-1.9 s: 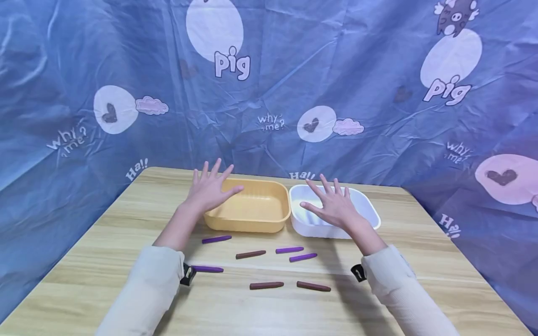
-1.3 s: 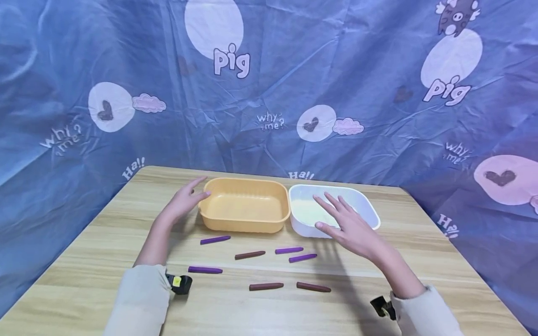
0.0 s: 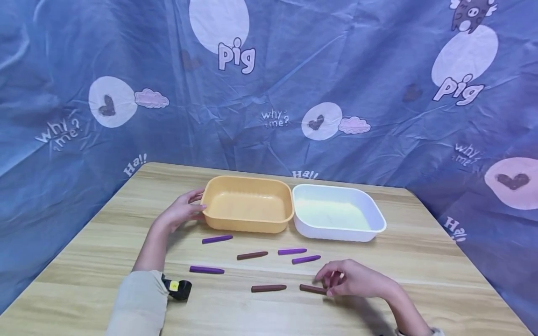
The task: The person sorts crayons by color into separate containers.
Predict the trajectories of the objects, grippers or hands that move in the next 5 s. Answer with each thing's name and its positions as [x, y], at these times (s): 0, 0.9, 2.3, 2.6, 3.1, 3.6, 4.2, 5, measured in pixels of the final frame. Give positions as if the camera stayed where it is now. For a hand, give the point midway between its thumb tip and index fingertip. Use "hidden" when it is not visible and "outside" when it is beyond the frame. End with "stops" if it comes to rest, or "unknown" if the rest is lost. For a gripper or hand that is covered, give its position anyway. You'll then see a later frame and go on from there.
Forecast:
brown crayon: [314, 289] [315, 285] [301, 230] [291, 217] [281, 205] [271, 196] [260, 190] [258, 186]
right hand: [329, 293] [329, 291] [314, 233] [303, 220] [293, 207] [282, 197] [271, 191] [267, 186]

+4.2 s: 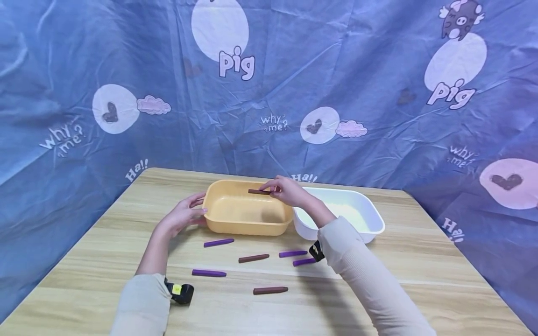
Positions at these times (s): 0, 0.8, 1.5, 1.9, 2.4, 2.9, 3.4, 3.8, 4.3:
brown crayon: [261, 192] [259, 189] [253, 194] [253, 201] [254, 206] stops
right hand: [271, 193] [268, 189] [263, 193] [262, 201] [265, 205] [263, 201] [268, 215] [281, 248] [281, 278]

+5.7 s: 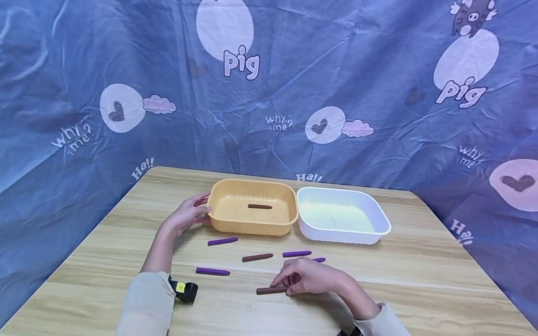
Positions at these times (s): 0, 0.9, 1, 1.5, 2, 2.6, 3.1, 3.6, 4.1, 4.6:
brown crayon: [273, 290] [280, 271] [281, 267] [280, 251] [279, 237] [280, 220] [278, 209] [270, 206] [263, 204] [261, 209]
right hand: [285, 295] [294, 274] [295, 271] [293, 254] [293, 239] [293, 223] [289, 212] [281, 207] [274, 206] [271, 211]

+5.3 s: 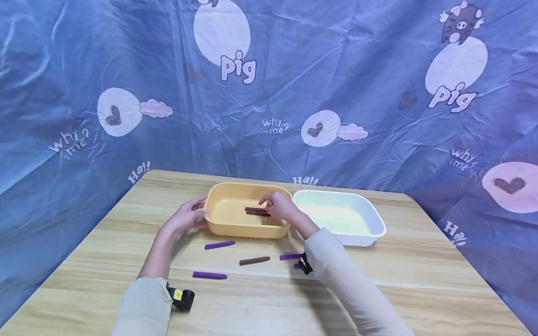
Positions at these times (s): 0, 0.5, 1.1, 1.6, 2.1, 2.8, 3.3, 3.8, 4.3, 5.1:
brown crayon: [255, 259] [255, 259] [255, 259] [255, 259] [254, 260] [255, 261] [257, 259] [261, 249] [261, 239] [257, 213]
right hand: [268, 208] [268, 223] [266, 255] [265, 261] [266, 263] [266, 263] [269, 261] [273, 252] [273, 242] [268, 217]

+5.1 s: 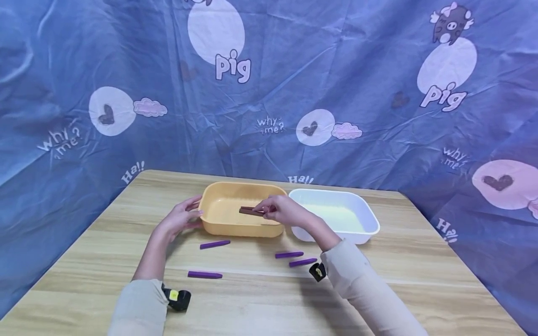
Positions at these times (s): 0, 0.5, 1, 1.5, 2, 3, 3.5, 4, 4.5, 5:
right hand: [263, 216] [263, 208] [262, 208] [262, 214] [261, 214] [318, 199] [374, 209] [382, 216] stops

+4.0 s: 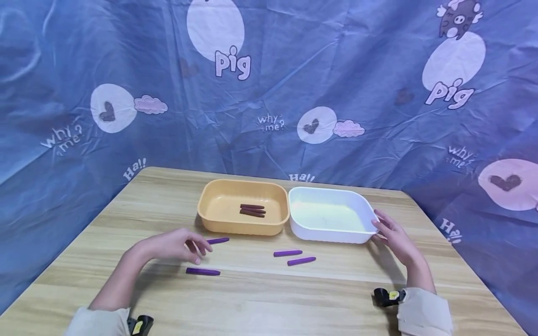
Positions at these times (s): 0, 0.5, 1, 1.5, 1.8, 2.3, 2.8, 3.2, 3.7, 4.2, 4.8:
purple crayon: [203, 272] [204, 272] [207, 269] [215, 260] [221, 253] [235, 240] [253, 226] [268, 217] [280, 205] [294, 198] [308, 199]
left hand: [208, 260] [200, 274] [204, 272] [212, 265] [218, 259] [233, 243] [253, 228] [268, 219] [280, 208] [296, 199] [309, 198]

